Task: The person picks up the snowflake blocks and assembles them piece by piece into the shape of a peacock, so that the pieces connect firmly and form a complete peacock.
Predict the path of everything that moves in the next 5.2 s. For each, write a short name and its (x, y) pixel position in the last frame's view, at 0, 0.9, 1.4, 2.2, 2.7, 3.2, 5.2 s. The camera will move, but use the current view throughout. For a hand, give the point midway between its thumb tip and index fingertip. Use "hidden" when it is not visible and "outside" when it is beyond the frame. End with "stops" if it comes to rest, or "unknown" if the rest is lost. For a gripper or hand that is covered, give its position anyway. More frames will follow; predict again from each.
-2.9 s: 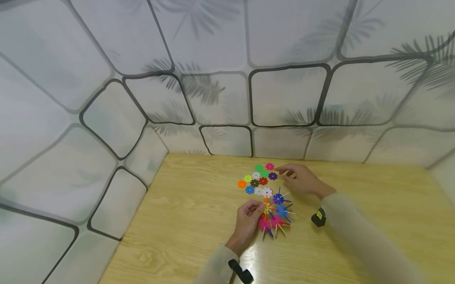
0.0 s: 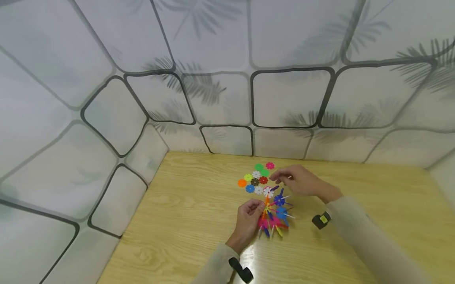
multicolored snowflake block assembly: (274, 215) (272, 214) (272, 214) (273, 216) (272, 214) (273, 205) (282, 227)
left hand: (265, 205) (264, 203) (264, 203) (264, 205) (263, 204) (265, 204) (247, 188)
right hand: (275, 180) (276, 186) (274, 180) (273, 186) (271, 179) (292, 183) (279, 171)

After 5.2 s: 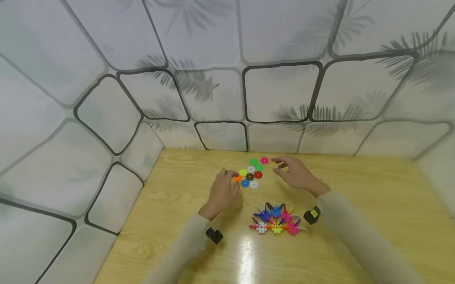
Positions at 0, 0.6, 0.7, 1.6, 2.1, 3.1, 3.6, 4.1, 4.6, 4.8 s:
orange snowflake block: (237, 179) (236, 179) (236, 178) (235, 182) (248, 186) (246, 183) (248, 188) (247, 187) (244, 185) (244, 185)
pink snowflake block: (264, 160) (267, 165) (267, 166) (267, 172) (254, 181) hidden hidden hidden (241, 179) (239, 180)
red snowflake block: (258, 174) (258, 174) (258, 174) (258, 174) (258, 174) (258, 174) (259, 177) (257, 182) (252, 185) (251, 187)
left hand: (242, 182) (238, 179) (237, 179) (238, 184) (247, 187) (247, 185) (248, 189) (248, 189) (245, 187) (243, 187)
right hand: (273, 165) (267, 168) (267, 168) (267, 172) (256, 183) (253, 175) (261, 181) (259, 181) (255, 189) (254, 190)

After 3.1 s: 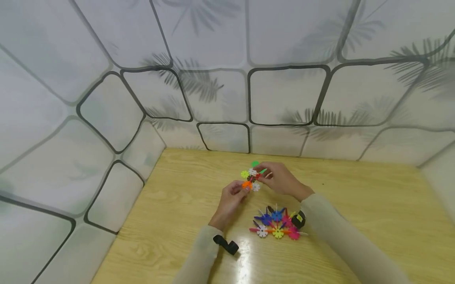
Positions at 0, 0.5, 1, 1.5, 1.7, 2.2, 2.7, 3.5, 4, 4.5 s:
red snowflake block: (259, 177) (261, 179) (259, 184) (254, 188) (253, 190) (252, 190) hidden hidden hidden hidden
right hand: (256, 177) (262, 184) (260, 184) (257, 192) (256, 193) (254, 193) (253, 187) (255, 192) (251, 193) (251, 195)

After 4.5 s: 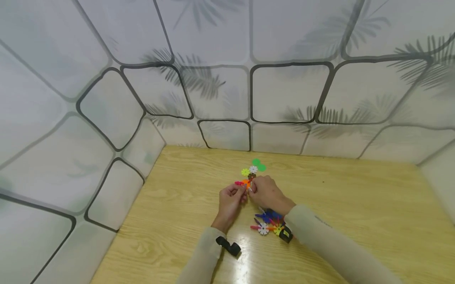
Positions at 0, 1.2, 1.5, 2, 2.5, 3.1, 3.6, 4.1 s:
orange snowflake block: (246, 183) (245, 183) (250, 187) (254, 191) (254, 194) stops
pink snowflake block: (239, 183) (238, 181) (246, 183) (249, 186) (250, 188) stops
red snowflake block: hidden hidden (256, 188) (259, 193) (259, 197) (258, 200) stops
green snowflake block: (262, 167) (262, 167) (262, 168) (265, 181) (256, 181) (257, 184) (256, 186) (256, 188)
right hand: (252, 193) (259, 182) (262, 170) (262, 182) (258, 178) (258, 180) (257, 182) (255, 183)

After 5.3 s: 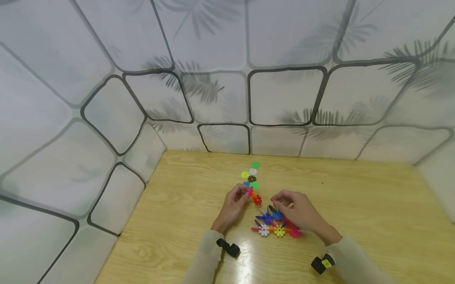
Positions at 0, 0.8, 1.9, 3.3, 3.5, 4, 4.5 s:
multicolored snowflake block assembly: (277, 223) (271, 221) (289, 203) (290, 212) (289, 213) (293, 213) (293, 215)
orange snowflake block: (254, 196) (255, 198) (268, 210) (271, 217) (270, 217) (275, 216) hidden
pink snowflake block: (250, 191) (252, 193) (266, 203) (269, 210) (269, 210) (274, 209) (275, 210)
red snowflake block: (257, 200) (259, 202) (271, 215) (273, 225) (271, 225) (276, 222) (275, 222)
green snowflake block: (255, 185) (256, 187) (273, 200) (278, 209) (278, 210) (283, 208) (283, 211)
left hand: (250, 192) (252, 195) (265, 204) (271, 212) (271, 212) (273, 210) (276, 213)
right hand: (272, 203) (275, 223) (295, 200) (294, 209) stops

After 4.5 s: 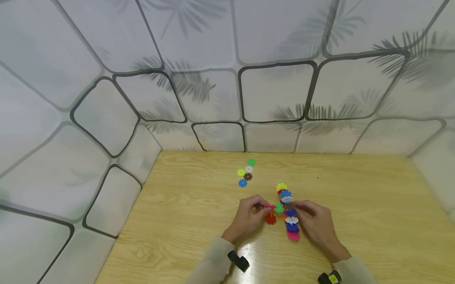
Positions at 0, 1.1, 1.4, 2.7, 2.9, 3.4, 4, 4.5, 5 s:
multicolored snowflake block assembly: (289, 211) (291, 211) (292, 212) (284, 209) (281, 210) (278, 212) stops
orange snowflake block: hidden hidden (274, 211) (277, 217) (277, 219) (277, 224) (278, 218) (277, 212) (277, 212)
red snowflake block: (271, 219) (272, 219) (272, 216) (278, 227) (279, 229) (283, 234) (285, 227) hidden hidden
white snowflake block: hidden hidden hidden (269, 220) (269, 224) (271, 232) (272, 226) hidden hidden
left hand: (272, 209) (273, 210) (270, 201) (272, 182) (266, 186) (255, 190) (256, 191) (250, 190) (242, 180)
right hand: (290, 206) (296, 207) (300, 209) (307, 195) (308, 195) (303, 192) (302, 193) (301, 191) (277, 162)

